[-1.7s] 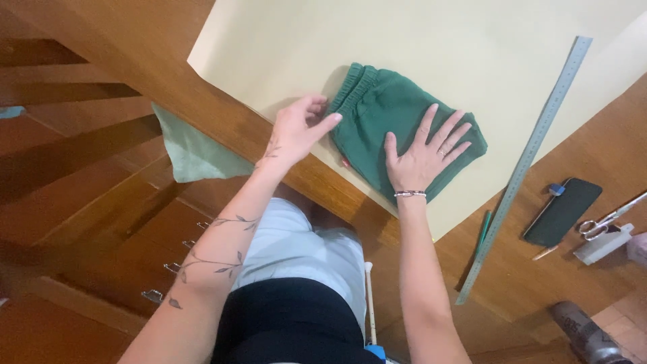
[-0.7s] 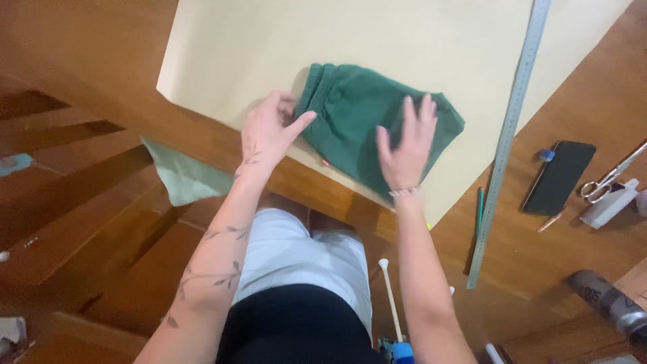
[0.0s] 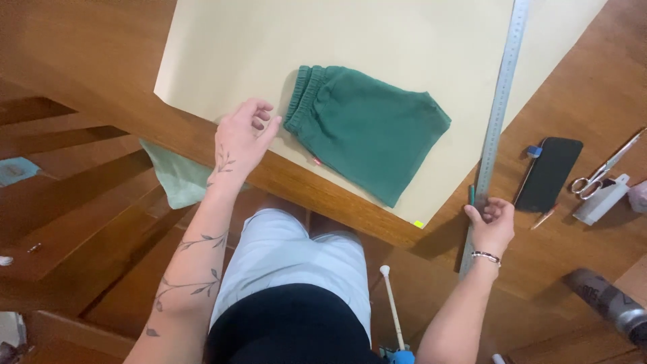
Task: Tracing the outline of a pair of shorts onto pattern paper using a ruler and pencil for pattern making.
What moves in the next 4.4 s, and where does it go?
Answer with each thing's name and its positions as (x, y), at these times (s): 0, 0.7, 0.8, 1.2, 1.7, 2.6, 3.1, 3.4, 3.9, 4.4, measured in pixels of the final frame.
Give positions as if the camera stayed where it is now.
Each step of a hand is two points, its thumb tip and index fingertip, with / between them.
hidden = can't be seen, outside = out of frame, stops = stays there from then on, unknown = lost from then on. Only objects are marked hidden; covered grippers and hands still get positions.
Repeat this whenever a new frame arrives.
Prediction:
long steel ruler: (497, 113) (533, 94) (555, 100) (499, 135) (517, 113) (490, 14) (476, 10) stops
green pencil: (472, 200) (472, 200) (472, 200) (472, 200) (472, 200) (472, 200) (475, 209) (531, 111) (484, 60) (483, 65)
left hand: (279, 120)/(271, 111) (272, 142)/(274, 137) (267, 142)/(270, 137) (263, 139)/(268, 134) (358, 164)/(361, 158) (383, 184)/(386, 179) (391, 175)/(396, 170) (420, 156)/(425, 142) (443, 164)/(448, 116) (444, 163)/(448, 115)
right hand: (465, 208)/(489, 202) (513, 211)/(516, 211) (522, 215)/(530, 211) (486, 205)/(503, 202) (534, 175)/(540, 170) (514, 57)/(539, 29) (471, 221)/(479, 212) (513, 120)/(506, 116) (457, 83)/(462, 77) (455, 82)/(458, 79)

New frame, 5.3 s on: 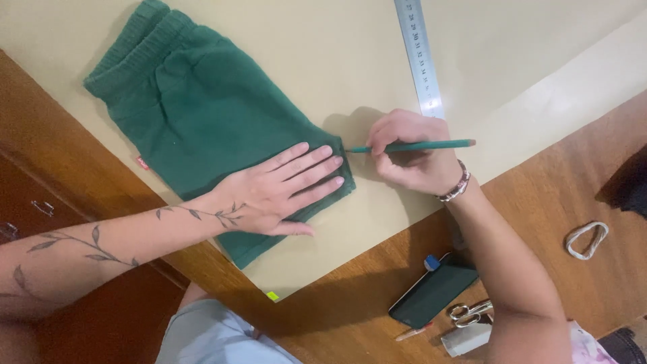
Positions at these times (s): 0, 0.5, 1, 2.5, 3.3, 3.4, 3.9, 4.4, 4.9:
green pencil: (410, 147) (414, 152) (415, 161) (418, 174) (414, 149) (413, 143) (410, 142) (408, 141) (413, 149)
right hand: (373, 155)/(371, 156) (375, 161)/(374, 162) (376, 171)/(375, 173) (386, 193)/(381, 190) (374, 154)/(376, 151) (372, 147)/(375, 145) (368, 142)/(372, 143) (370, 138)/(371, 142) (372, 155)/(375, 155)

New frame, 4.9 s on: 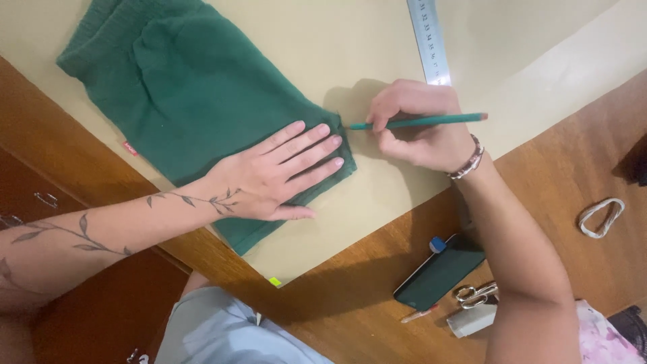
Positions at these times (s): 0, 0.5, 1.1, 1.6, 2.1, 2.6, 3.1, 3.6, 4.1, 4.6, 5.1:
green pencil: (417, 122) (420, 136) (424, 148) (466, 211) (332, 163) (332, 145) (335, 136) (325, 135) (321, 133) (297, 123) (286, 116)
left hand: (318, 219)/(346, 163) (317, 218)/(346, 163) (319, 214)/(349, 163) (297, 225)/(319, 170) (270, 210)/(311, 165) (288, 201)/(326, 158) (288, 206)/(326, 158) (285, 202)/(318, 162) (285, 192)/(318, 161) (284, 173)/(322, 151) (281, 167)/(319, 153)
right hand: (372, 131)/(374, 131) (383, 148)/(380, 154) (390, 174)/(385, 168) (457, 202)/(471, 200) (329, 160)/(338, 177) (332, 136)/(333, 153) (339, 128)/(336, 142) (330, 129)/(326, 143) (324, 124)/(321, 139) (301, 112)/(293, 127) (288, 104)/(283, 120)

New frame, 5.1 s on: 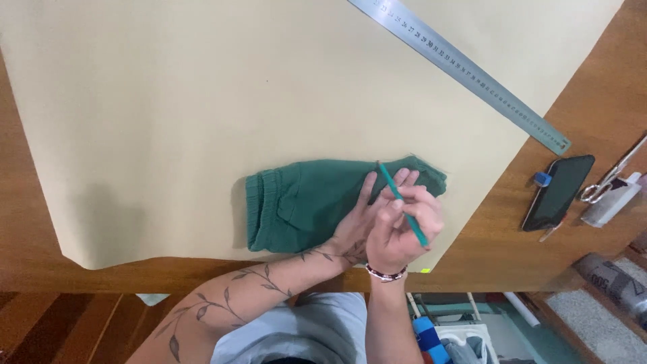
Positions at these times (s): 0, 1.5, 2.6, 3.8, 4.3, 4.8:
green pencil: (402, 204) (377, 206) (346, 207) (413, 231) (406, 210) (367, 210)
left hand: (396, 212)/(415, 186) (343, 248)/(364, 194) (307, 187)/(307, 181) (312, 202)/(324, 190) (308, 196)/(319, 187) (308, 197)/(321, 187)
right hand: (399, 196)/(402, 208) (371, 198)/(375, 209) (341, 184)/(339, 169) (425, 245)/(420, 211) (411, 210)/(415, 222) (366, 204)/(372, 217)

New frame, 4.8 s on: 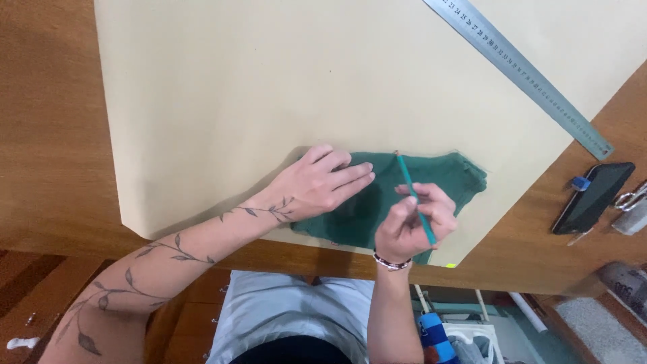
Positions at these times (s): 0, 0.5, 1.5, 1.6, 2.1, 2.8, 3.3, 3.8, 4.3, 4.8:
green pencil: (417, 200) (471, 221) (387, 103) (376, 86) (355, 93) (362, 100) (367, 100) (372, 102) (388, 102) (385, 87)
left hand: (357, 184)/(371, 175) (353, 194)/(366, 180) (397, 181)/(387, 154) stops
right hand: (416, 194)/(420, 206) (474, 224)/(484, 229) (377, 115)/(382, 119) (364, 104)/(363, 104) (348, 100)/(348, 104) (355, 108)/(357, 116) (357, 109)/(360, 118) (364, 113)/(370, 121) (381, 118)/(388, 122) (382, 102)/(383, 110)

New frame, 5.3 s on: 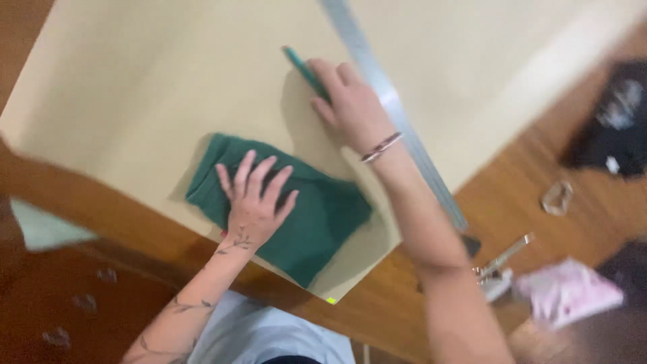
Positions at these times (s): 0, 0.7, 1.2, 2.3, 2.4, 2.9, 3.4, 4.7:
long steel ruler: (382, 89) (367, 22) (324, 25) (249, 56) (247, 60) (245, 64) (248, 67) (273, 47)
left hand: (295, 188)/(288, 169) (228, 242)/(228, 227) (46, 199)/(46, 190) (159, 194)/(154, 190) (160, 197)/(154, 195) (157, 201)/(153, 198) (159, 203)/(154, 201) (146, 194)/(178, 182)
right hand: (316, 103)/(312, 63) (408, 134)/(425, 121) outside (315, 11)/outside (309, 11)/outside (308, 20)/outside (305, 17)/outside (309, 111)/(325, 72)

